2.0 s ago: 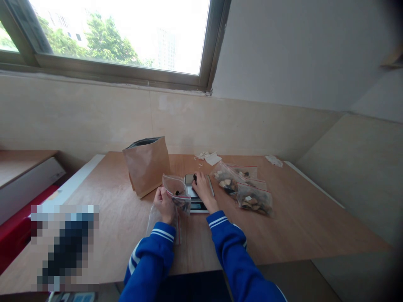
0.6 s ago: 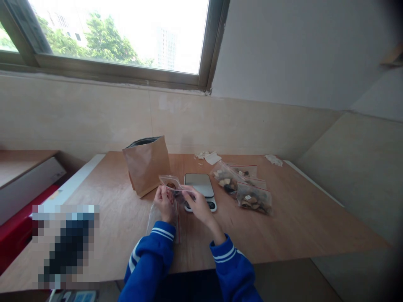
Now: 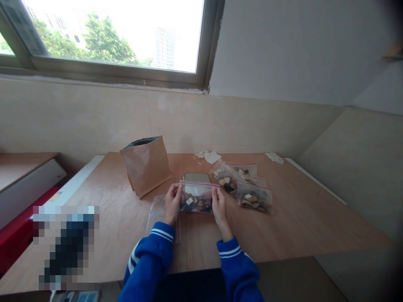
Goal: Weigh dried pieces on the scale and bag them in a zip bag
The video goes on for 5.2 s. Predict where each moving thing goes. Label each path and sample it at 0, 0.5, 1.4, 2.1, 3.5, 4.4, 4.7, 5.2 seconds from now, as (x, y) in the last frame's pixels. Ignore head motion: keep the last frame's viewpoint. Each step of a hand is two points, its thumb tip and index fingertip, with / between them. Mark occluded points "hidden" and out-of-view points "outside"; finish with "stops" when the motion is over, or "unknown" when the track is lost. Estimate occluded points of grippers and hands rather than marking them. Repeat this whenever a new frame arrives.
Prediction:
left hand: (182, 186)/(183, 189) (180, 188)/(180, 193) (179, 189)/(180, 193) (181, 189)/(182, 191) (183, 191)/(183, 193) (186, 193)/(185, 194) stops
right hand: (214, 188)/(209, 193) (212, 192)/(211, 192) (218, 191)/(214, 193) (219, 191)/(216, 193) (214, 192)/(213, 193) (211, 193)/(209, 193) (211, 193)/(209, 192) (206, 194)/(205, 194)

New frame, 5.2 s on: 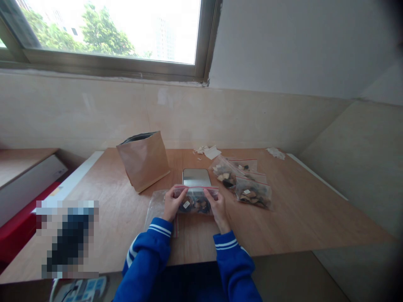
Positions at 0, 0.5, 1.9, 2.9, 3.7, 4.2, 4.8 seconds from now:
left hand: (187, 190)/(187, 189) (187, 190)/(187, 190) (189, 190)/(189, 193) stops
right hand: (204, 190)/(204, 189) (205, 190)/(204, 190) (200, 192)/(199, 193) (197, 196)/(197, 195) (198, 195)/(197, 198) (202, 190)/(199, 193) (212, 187)/(204, 195)

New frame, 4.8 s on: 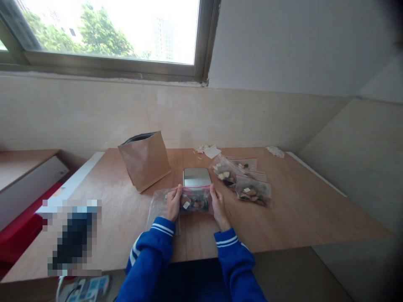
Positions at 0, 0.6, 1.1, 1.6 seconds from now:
clear zip bag of dried pieces: (196, 200) (193, 201) (225, 179) (228, 176)
left hand: (181, 185)/(191, 194) (170, 184)/(188, 192) (167, 181)/(185, 190) (180, 184)/(180, 189)
right hand: (212, 186)/(205, 194) (212, 186)/(204, 191) (247, 177)/(239, 179) (223, 186)/(222, 175)

